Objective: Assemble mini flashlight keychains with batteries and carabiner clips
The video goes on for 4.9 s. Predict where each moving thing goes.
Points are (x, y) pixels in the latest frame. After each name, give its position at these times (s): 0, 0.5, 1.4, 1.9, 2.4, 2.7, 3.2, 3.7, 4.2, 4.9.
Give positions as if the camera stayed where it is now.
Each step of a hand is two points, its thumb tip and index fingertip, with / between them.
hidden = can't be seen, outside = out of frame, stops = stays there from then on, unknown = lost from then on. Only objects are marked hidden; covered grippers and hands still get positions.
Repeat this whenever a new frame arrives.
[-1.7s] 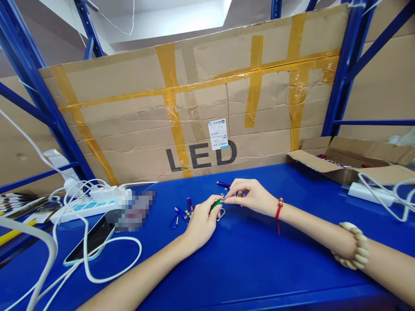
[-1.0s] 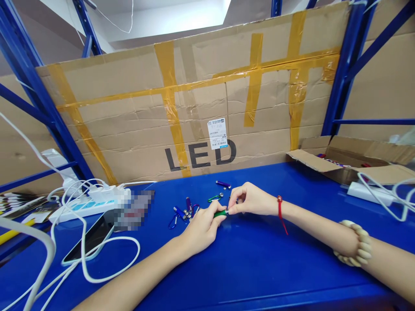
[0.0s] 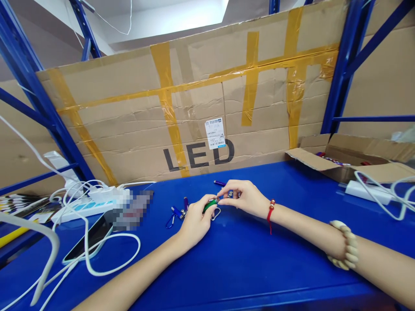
green mini flashlight: (210, 206) (212, 205) (213, 213) (213, 212) (213, 209) (216, 210) (217, 207) (220, 213) (217, 212) (211, 209)
left hand: (215, 204)/(220, 201) (217, 206)/(225, 201) (217, 213)/(217, 215) (218, 212)/(220, 213) (219, 210)/(220, 209) (220, 211)/(223, 208) (218, 207)/(222, 212) (222, 214)/(226, 223) (219, 211)/(225, 221) (217, 207)/(227, 207)
right hand: (218, 201)/(219, 197) (220, 204)/(218, 199) (218, 211)/(222, 210) (219, 209)/(225, 211) (220, 205)/(225, 207) (223, 206)/(227, 208) (221, 205)/(227, 207) (224, 214)/(228, 215) (218, 213)/(229, 222) (214, 207)/(225, 220)

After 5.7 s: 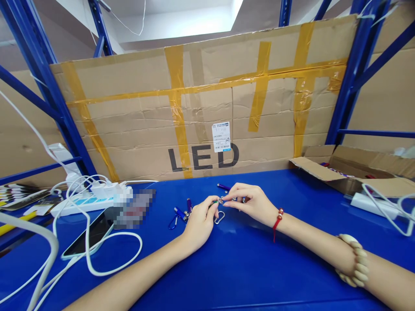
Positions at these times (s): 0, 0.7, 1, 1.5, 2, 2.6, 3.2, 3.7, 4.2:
green mini flashlight: (213, 204) (217, 205) (216, 206) (217, 205) (221, 212) (218, 213) (217, 210) (216, 209) (220, 216)
left hand: (217, 203)/(223, 203) (220, 204)/(226, 207) (219, 205)/(225, 210) (218, 206)/(224, 208) (221, 212)/(222, 218) (222, 213)/(224, 216) (223, 211)/(224, 212) (224, 209)/(226, 204) (227, 216)/(229, 207)
right hand: (225, 203)/(223, 200) (226, 206)/(223, 202) (225, 207)/(224, 205) (226, 208)/(224, 206) (227, 212)/(228, 211) (224, 212)/(228, 212) (225, 210)/(227, 210) (225, 206)/(227, 206) (230, 215)/(230, 212)

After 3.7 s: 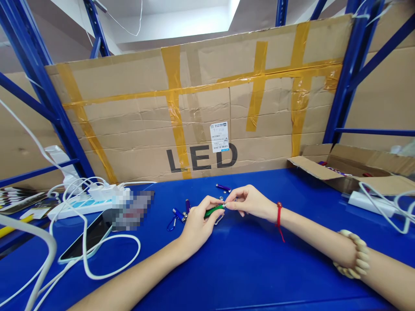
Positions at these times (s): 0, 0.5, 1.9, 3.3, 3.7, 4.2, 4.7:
green mini flashlight: (215, 210) (218, 217) (217, 211) (215, 209) (215, 209) (220, 217) (219, 218)
left hand: (223, 209)/(224, 205) (225, 217)/(228, 207) (224, 210)/(227, 212) (222, 209)/(228, 206) (222, 207)/(228, 206) (224, 215)/(230, 219) (224, 219)/(224, 221)
right hand: (224, 206)/(226, 207) (229, 216)/(229, 212) (225, 209)/(229, 210) (221, 207)/(226, 208) (227, 205)/(225, 203) (226, 216)/(229, 212) (225, 219)/(228, 215)

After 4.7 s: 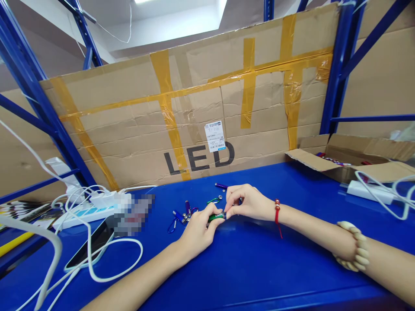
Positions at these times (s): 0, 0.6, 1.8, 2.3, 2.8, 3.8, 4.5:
green mini flashlight: (217, 218) (218, 221) (215, 215) (214, 214) (215, 215) (217, 219) (209, 208)
left hand: (221, 218)/(222, 220) (223, 221)/(222, 227) (221, 215)/(221, 217) (222, 212)/(219, 215) (222, 213)/(220, 216) (224, 219)/(227, 222) (217, 205)/(220, 204)
right hand: (222, 218)/(225, 214) (225, 222)/(228, 218) (218, 212)/(230, 215) (219, 208)/(233, 211) (222, 210)/(232, 214) (219, 216)/(234, 227) (218, 203)/(220, 199)

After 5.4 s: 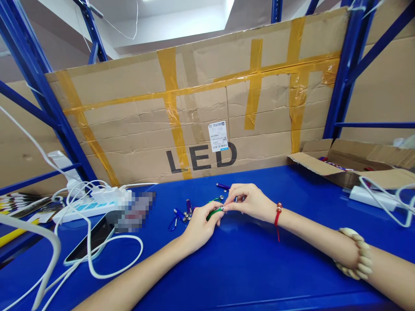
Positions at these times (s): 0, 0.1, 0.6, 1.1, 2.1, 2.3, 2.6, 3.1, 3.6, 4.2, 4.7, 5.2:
green mini flashlight: (215, 212) (216, 214) (218, 217) (215, 211) (204, 201) (204, 200) (206, 203) (204, 203) (201, 201) (204, 202) stops
green carabiner clip: (216, 202) (216, 202) (216, 202) (216, 202) (216, 202) (216, 202) (216, 202) (216, 202) (218, 213) (212, 199) (209, 198) (213, 216)
left hand: (223, 211)/(226, 216) (223, 213)/(227, 217) (223, 217)/(222, 222) (222, 211)/(223, 211) (213, 196)/(215, 199) (210, 194)/(211, 204) (214, 199)/(210, 206) (214, 203)/(209, 207) (210, 202)/(205, 205) (219, 197)/(210, 204) (217, 199)/(210, 205) (215, 200)/(209, 208)
right hand: (222, 208)/(226, 207) (223, 212)/(226, 210) (222, 216)/(227, 218) (221, 207)/(227, 213) (225, 219)/(219, 219) (226, 218)/(225, 219) (220, 220)/(212, 200) (223, 210)/(224, 211) (226, 214)/(225, 215) (216, 198)/(215, 200) (214, 199)/(216, 202) (220, 210)/(211, 205)

